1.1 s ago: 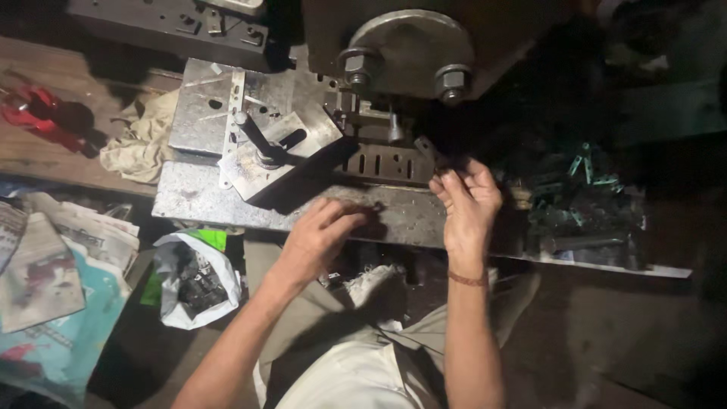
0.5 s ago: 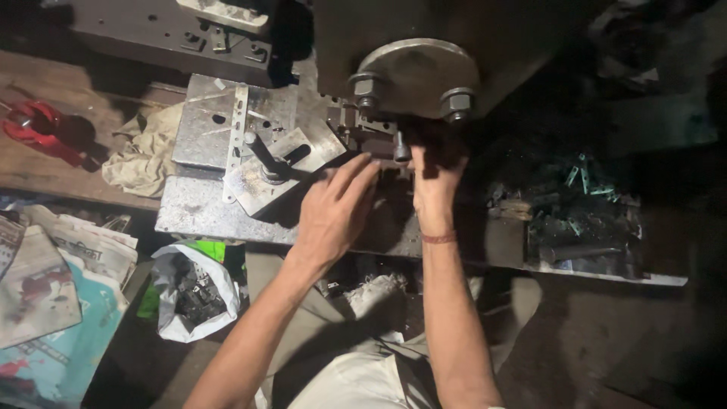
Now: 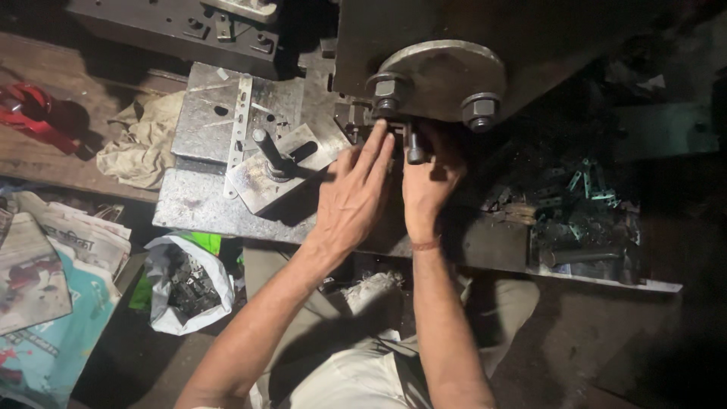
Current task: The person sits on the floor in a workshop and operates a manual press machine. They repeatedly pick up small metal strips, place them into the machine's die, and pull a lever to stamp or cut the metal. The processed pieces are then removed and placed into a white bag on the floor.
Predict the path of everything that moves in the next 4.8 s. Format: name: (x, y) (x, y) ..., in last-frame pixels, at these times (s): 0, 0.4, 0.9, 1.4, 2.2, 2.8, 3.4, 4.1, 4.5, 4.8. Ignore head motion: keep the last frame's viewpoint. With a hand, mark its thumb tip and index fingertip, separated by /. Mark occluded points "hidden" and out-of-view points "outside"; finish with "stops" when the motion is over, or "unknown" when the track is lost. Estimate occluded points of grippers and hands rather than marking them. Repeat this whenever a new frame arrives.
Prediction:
small flat metal strip: hidden hidden hidden hidden (517, 215) (386, 263) (393, 247) (440, 138) (413, 172) (391, 129)
left hand: (374, 182)/(388, 135) (372, 179)/(383, 131) (366, 174)/(376, 129) (363, 211)/(358, 188) (182, 294)/(172, 295) (376, 259)/(378, 243) (382, 244)/(380, 219) (362, 217)/(355, 196) (369, 211)/(365, 190) (381, 203)/(381, 163)
right hand: (413, 135)/(420, 124) (415, 136)/(420, 126) (415, 148)/(427, 132) (498, 214)/(516, 203) (530, 212)/(529, 208) (394, 272)/(399, 267) (403, 255)/(402, 246) (440, 155)/(439, 151) (430, 184)/(440, 174) (428, 148)/(445, 141)

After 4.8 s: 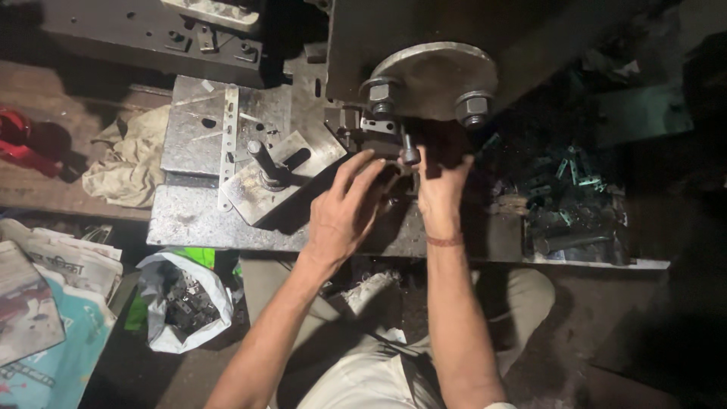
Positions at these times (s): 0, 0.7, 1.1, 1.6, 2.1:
left hand: (380, 201)/(379, 162) (380, 181)/(383, 152) (377, 182)/(387, 150) (366, 179)/(374, 130) (365, 189)/(376, 148)
right hand: (422, 143)/(438, 134) (426, 138)/(428, 132) (410, 146)/(412, 148) (410, 137)/(414, 129) (509, 206)/(523, 196)

